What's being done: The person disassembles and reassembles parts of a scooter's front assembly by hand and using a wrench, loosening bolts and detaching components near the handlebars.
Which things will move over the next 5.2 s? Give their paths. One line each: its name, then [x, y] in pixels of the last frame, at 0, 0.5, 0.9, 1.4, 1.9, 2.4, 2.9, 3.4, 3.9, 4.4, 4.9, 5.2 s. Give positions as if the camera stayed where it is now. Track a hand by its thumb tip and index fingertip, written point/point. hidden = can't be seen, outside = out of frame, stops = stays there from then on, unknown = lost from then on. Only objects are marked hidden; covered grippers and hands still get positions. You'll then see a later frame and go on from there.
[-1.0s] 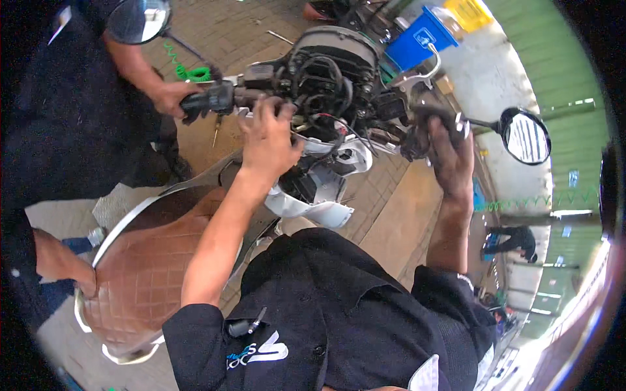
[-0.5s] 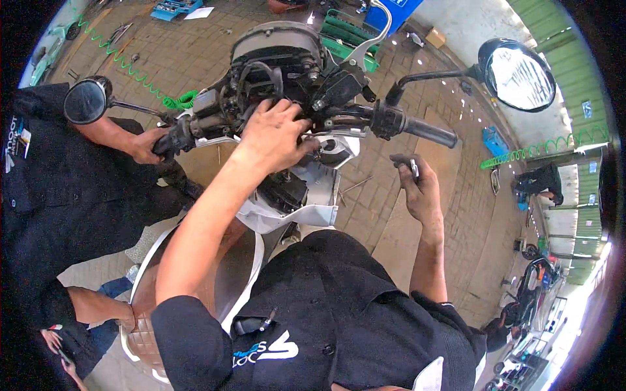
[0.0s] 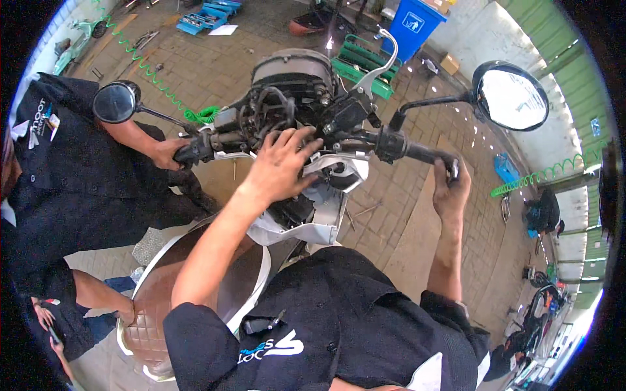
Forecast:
small silver wrench: [454, 169] [370, 62] [556, 190] [418, 52] [429, 63] [435, 93] [430, 95] [399, 113] [400, 128] [412, 119] [425, 115] [486, 139]
silver brake lever with black master cylinder: [352, 105] [355, 108] [360, 107] [355, 107] [358, 108] [356, 116] [358, 115] [355, 115] [359, 118] [361, 121] [359, 117] [356, 118]
left hand: [314, 173]/[319, 138] [345, 130]/[335, 99] [348, 132]/[349, 103] [335, 134]/[346, 103] [341, 130]/[351, 100] [336, 137]/[352, 107] [343, 104]/[351, 93] [345, 103]/[346, 99] [352, 99]/[353, 91] [359, 129]/[361, 104] [309, 117]/[305, 92] [288, 145]/[284, 133]
right hand: [430, 160]/[430, 152] [381, 89]/[382, 85] [532, 152]/[531, 140] [404, 56]/[403, 55] [414, 67]/[415, 69] [423, 101]/[427, 93] [424, 103]/[427, 91] [410, 117]/[398, 105] [412, 132]/[399, 127] [411, 127]/[406, 123] [422, 118]/[418, 107] [466, 118]/[466, 111]

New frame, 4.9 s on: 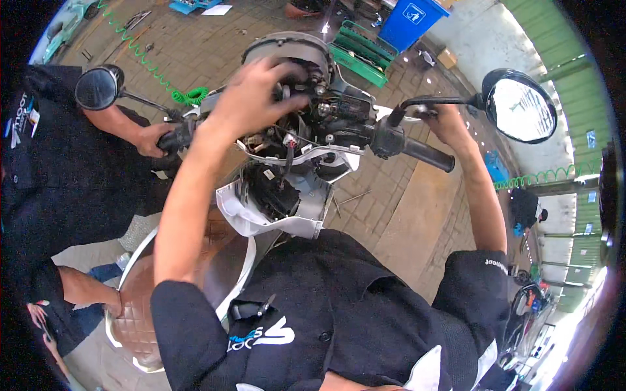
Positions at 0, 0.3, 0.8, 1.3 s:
small silver wrench: [426, 113] [488, 147] [390, 198] [365, 249]
left hand: [307, 106]/[305, 79] [281, 134]/[278, 121] [272, 127]/[267, 110] [221, 143]/[219, 126]
right hand: [424, 115]/[420, 104] [470, 123]/[471, 116] [374, 175]/[375, 167] [350, 239]/[349, 235]

